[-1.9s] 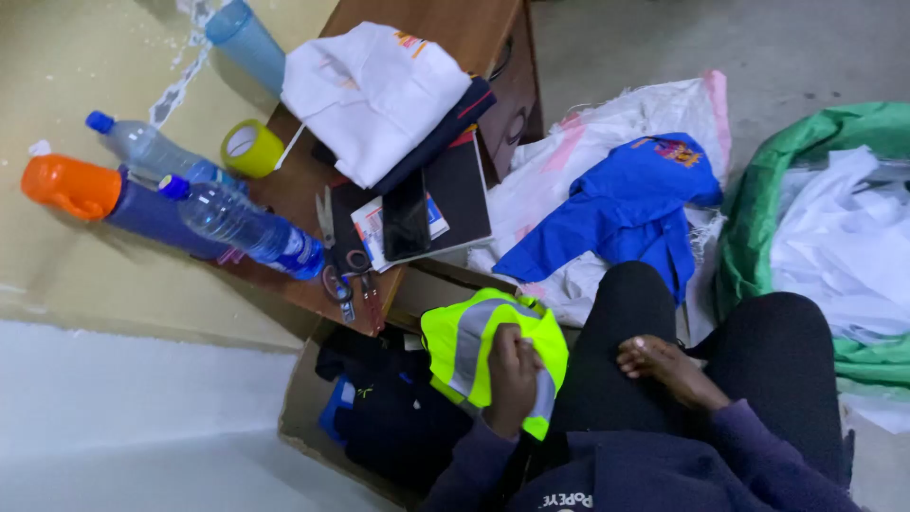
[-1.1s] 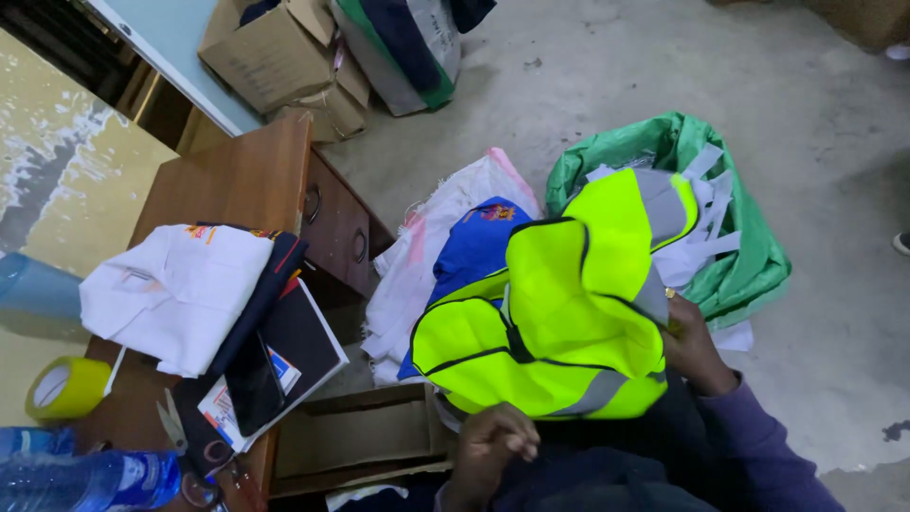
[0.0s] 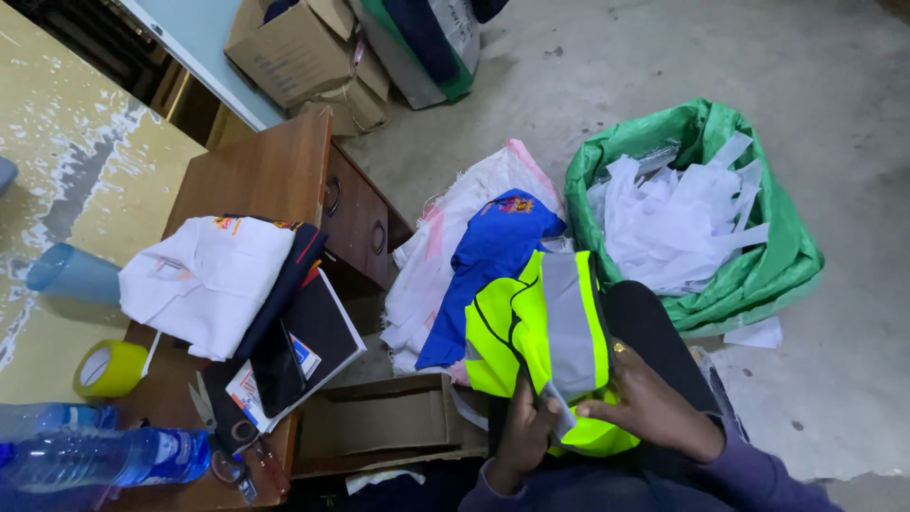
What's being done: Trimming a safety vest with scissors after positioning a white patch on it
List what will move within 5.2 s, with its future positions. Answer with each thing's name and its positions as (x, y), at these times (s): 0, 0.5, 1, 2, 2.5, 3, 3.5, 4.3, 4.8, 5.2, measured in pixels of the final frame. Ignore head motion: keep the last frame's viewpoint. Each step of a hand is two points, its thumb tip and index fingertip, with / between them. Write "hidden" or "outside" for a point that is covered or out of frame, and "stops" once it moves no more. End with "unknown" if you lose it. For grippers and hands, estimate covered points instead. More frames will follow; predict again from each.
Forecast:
neon yellow safety vest: (547, 348) (583, 341) (583, 358) (565, 373) (570, 371) (584, 358) (576, 353) stops
small thread snips: (272, 466) hidden hidden (256, 451) (414, 434) (573, 404) (580, 398) stops
left hand: (556, 397)/(547, 357) (436, 368)/(438, 362) (544, 384)/(547, 373) (280, 461)/(263, 448) (414, 443)/(415, 406) (577, 423)/(573, 388) (578, 407)/(577, 373) (574, 402)/(575, 370) stops
right hand: (577, 410)/(570, 347) (745, 287)/(737, 256) (623, 340)/(602, 317) (644, 410)/(622, 389) (616, 393)/(606, 352) (641, 378)/(627, 353) (639, 384)/(628, 359) (636, 373)/(625, 350) (634, 379)/(624, 356) (633, 381)/(624, 356)

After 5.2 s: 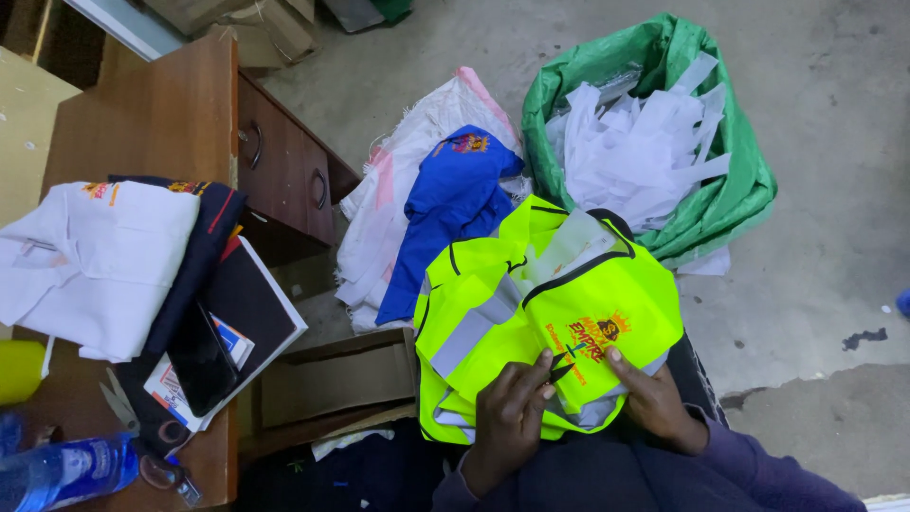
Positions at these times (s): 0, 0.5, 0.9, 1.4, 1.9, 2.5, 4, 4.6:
left hand: (548, 386)/(550, 349) (542, 380)/(544, 349) (541, 379)/(541, 348) (561, 381)/(556, 361) (536, 365)/(539, 346) (535, 365)/(546, 348) (543, 371)/(550, 352) (541, 375)/(543, 353)
right hand: (608, 351)/(597, 321) (608, 350)/(596, 320) (598, 351)/(589, 322) (616, 334)/(593, 322) (595, 354)/(583, 324) (589, 354)/(569, 325) (587, 357)/(564, 331) (594, 348)/(568, 325)

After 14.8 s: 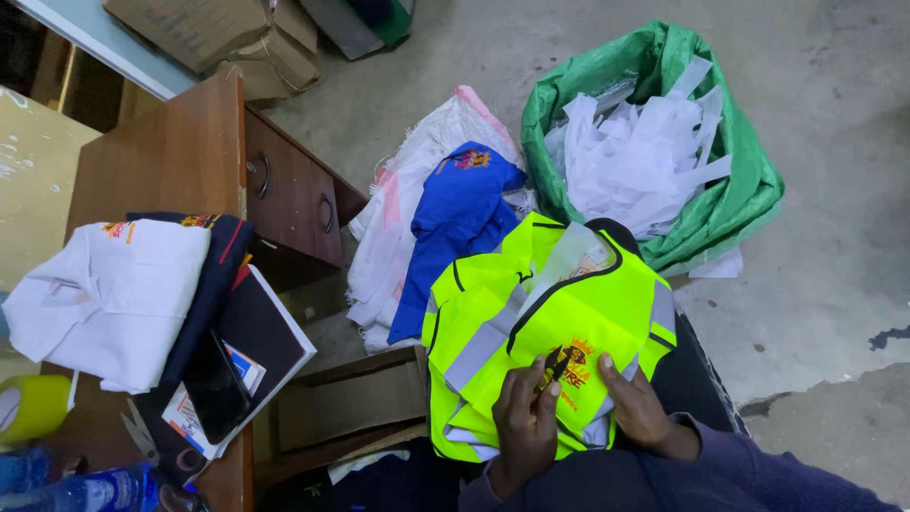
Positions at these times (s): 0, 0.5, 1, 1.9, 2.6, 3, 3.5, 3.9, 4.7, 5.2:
small thread snips: (549, 371) (540, 367) (542, 367) (561, 372) (566, 383) stops
left hand: (553, 384)/(544, 361) (546, 381)/(535, 362) (541, 378)/(537, 361) (555, 385)/(547, 355) (561, 396)/(560, 364) stops
right hand: (601, 357)/(580, 334) (603, 356)/(586, 335) (603, 388)/(598, 358) (568, 400)/(558, 363) (568, 399)/(557, 371) (567, 396)/(557, 364) (568, 394)/(558, 366) (570, 392)/(559, 362) (598, 367)/(582, 342) (577, 385)/(565, 359)

